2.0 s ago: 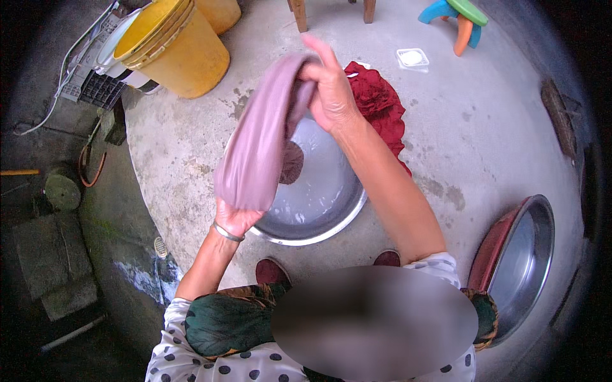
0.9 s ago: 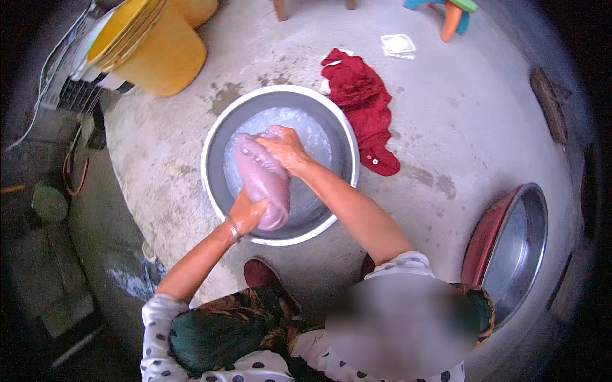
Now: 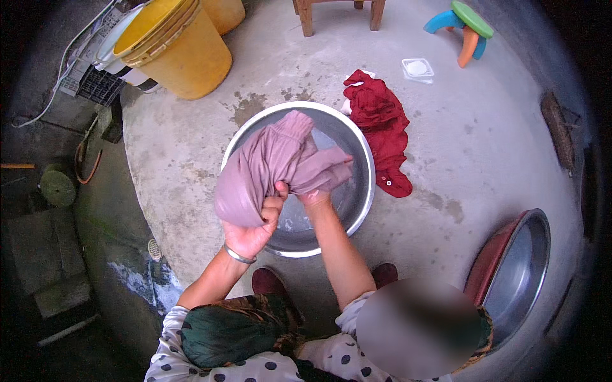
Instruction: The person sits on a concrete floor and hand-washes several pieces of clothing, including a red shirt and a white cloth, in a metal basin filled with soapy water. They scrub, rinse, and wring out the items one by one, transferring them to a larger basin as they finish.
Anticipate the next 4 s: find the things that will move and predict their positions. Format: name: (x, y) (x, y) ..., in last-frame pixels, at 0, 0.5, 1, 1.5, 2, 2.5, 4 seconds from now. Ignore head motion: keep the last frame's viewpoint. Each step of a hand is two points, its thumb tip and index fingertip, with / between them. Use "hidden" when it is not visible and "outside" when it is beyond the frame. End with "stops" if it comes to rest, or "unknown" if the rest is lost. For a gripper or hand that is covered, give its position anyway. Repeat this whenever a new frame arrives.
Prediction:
mauve garment: (273, 167) (290, 185) (303, 195) (523, 262) (501, 268) stops
dark red shirt: (381, 126) (381, 126) (381, 126) (381, 126) (381, 126) (376, 128) (304, 195)
left hand: (237, 183)/(273, 176) (264, 204)/(288, 202) (299, 201)/(313, 203) (320, 224)/(325, 214) (319, 222)/(324, 213) (307, 219)/(312, 214) (295, 203)/(283, 171)
right hand: (348, 154)/(301, 131) (291, 164)/(287, 141) (295, 170)/(293, 165) (516, 239)/(516, 236) (460, 169)/(456, 135) (392, 129)/(386, 118) (289, 166)/(288, 148)

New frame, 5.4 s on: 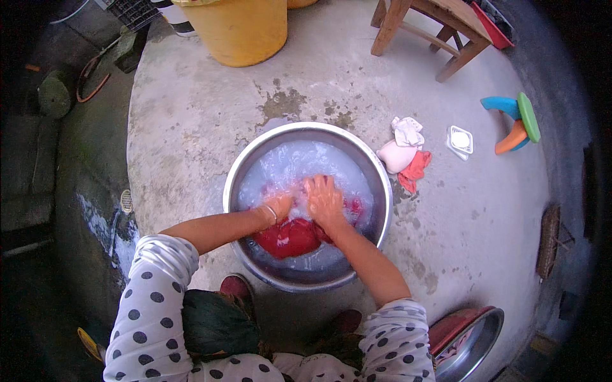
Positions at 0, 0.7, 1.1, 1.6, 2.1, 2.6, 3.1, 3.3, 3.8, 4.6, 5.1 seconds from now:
dark red shirt: (295, 229) (311, 199) (297, 192) (289, 198) (305, 202) (309, 208) (293, 205) (301, 202) (309, 194) (294, 204) (288, 211)
left hand: (292, 207)/(295, 187) (277, 168)/(272, 148) (280, 164)/(287, 164) (274, 166)/(301, 178) (284, 201)/(277, 168) (279, 210)/(293, 176) (254, 162)/(288, 175) (266, 163)/(297, 175) (285, 189)/(291, 182) (291, 213)/(275, 174) (269, 172)/(300, 189)
right hand: (309, 197)/(308, 181) (362, 187)/(365, 177) (293, 190)/(312, 169) (247, 219)/(260, 214) (325, 178)/(344, 160) (306, 185)/(310, 166) (250, 210)/(261, 204) (240, 218)/(253, 217) (326, 173)/(327, 177) (305, 176)/(314, 164) (252, 232)/(261, 228)

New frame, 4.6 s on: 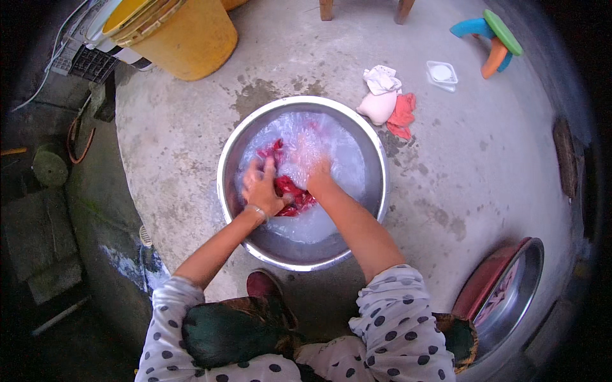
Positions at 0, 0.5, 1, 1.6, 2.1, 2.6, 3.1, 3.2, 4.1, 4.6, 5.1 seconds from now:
dark red shirt: (289, 186) (274, 192) (267, 197) (291, 182) (284, 200) (275, 188) (282, 177) (284, 180) (300, 162) (296, 182) (296, 182)
left hand: (288, 196)/(261, 164) (247, 162)/(281, 168) (251, 172)/(272, 167) (296, 213)/(276, 171) (249, 169)/(282, 178) (249, 163)/(278, 166) (240, 159)/(254, 153) (248, 171)/(244, 153) (277, 186)/(275, 186) (287, 182)/(284, 152) (305, 188)/(298, 172)
right hand: (290, 156)/(296, 143) (245, 223)/(251, 216) (259, 167)/(266, 169) (294, 179)/(295, 150) (275, 174)/(286, 165) (232, 222)/(242, 217) (310, 150)/(333, 142) (296, 179)/(309, 144) (297, 189)/(290, 171) (310, 171)/(303, 150) (318, 155)/(314, 157)

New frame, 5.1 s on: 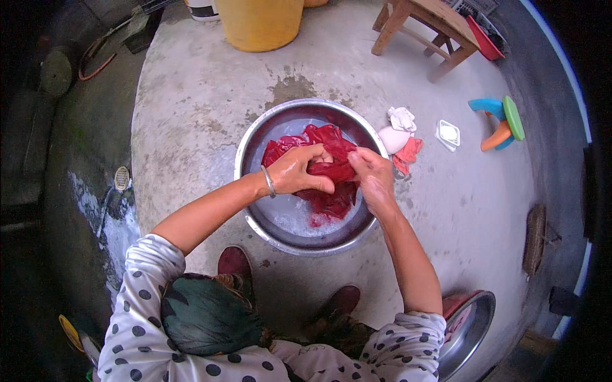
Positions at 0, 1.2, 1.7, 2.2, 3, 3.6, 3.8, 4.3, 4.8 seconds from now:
dark red shirt: (323, 170) (321, 172) (371, 111) (492, 86) (304, 190) (310, 166) (320, 162) (435, 138) (335, 172)
left hand: (332, 176)/(327, 163) (293, 133)/(291, 130) (326, 24)/(344, 13) unknown
right hand: (350, 155)/(345, 156) (357, 175)/(358, 160) (477, 112)/(460, 86) unknown

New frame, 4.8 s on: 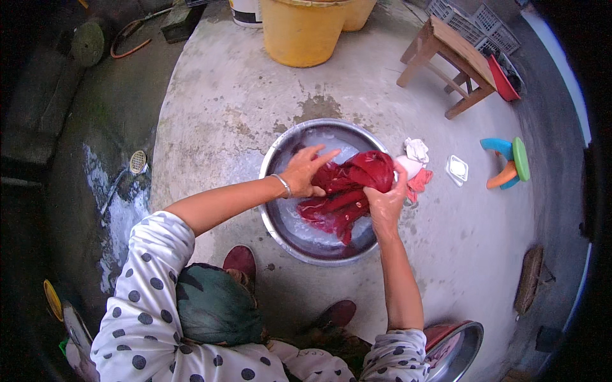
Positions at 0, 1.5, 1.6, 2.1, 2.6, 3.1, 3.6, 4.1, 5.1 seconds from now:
dark red shirt: (349, 189) (328, 187) (333, 193) (317, 200) (321, 194) (455, 367) (443, 370) (430, 372) (430, 372)
small coral cloth: (419, 183) (419, 183) (419, 183) (419, 183) (419, 183) (419, 183) (419, 183) (422, 178) (359, 171)
pale pink garment: (408, 167) (408, 167) (408, 167) (408, 167) (408, 167) (408, 167) (408, 167) (395, 165) (349, 190)
white cloth: (416, 150) (416, 150) (416, 150) (416, 150) (416, 150) (416, 150) (416, 150) (413, 144) (312, 169)
left hand: (321, 183)/(335, 149) (317, 172)/(342, 183) (307, 168)/(344, 187) (324, 229)/(328, 205) (311, 201)/(322, 204) (318, 212)/(323, 206) (318, 218)/(323, 214) (305, 213)/(309, 210) (304, 152)/(304, 145)
right hand: (368, 183)/(392, 159) (360, 188)/(342, 172) (375, 189)/(358, 169) (331, 177)/(330, 172) (341, 172)/(336, 166) (458, 369)/(461, 364) (418, 205)/(436, 186) (398, 152)/(419, 150) (354, 184)/(365, 150)

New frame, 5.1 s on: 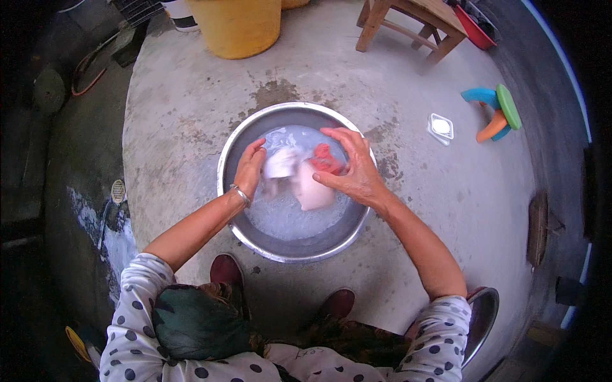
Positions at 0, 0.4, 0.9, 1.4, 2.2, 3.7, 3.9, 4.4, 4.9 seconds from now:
small coral cloth: (325, 160) (324, 162) (306, 173) (295, 156) (285, 154) (277, 152) (282, 152) (253, 160) (273, 148)
pale pink garment: (312, 188) (292, 192) (304, 213) (303, 200) stops
white cloth: (280, 164) (267, 184) (272, 219) (270, 202) stops
left hand: (266, 151)/(266, 141) (289, 208)/(281, 172) (301, 220)/(298, 213) (272, 158)/(270, 156) (275, 142)/(285, 142) (261, 138)/(271, 142) (261, 135)/(276, 145) (256, 142)/(271, 154) (254, 140)/(261, 144)
right hand: (321, 176)/(326, 136) (291, 186)/(296, 170) (304, 165)/(306, 155) (317, 147)/(326, 153) (292, 134)/(300, 134) (288, 158)/(288, 152) (297, 152)/(302, 145) (246, 153)/(255, 161) (278, 156)/(284, 148)

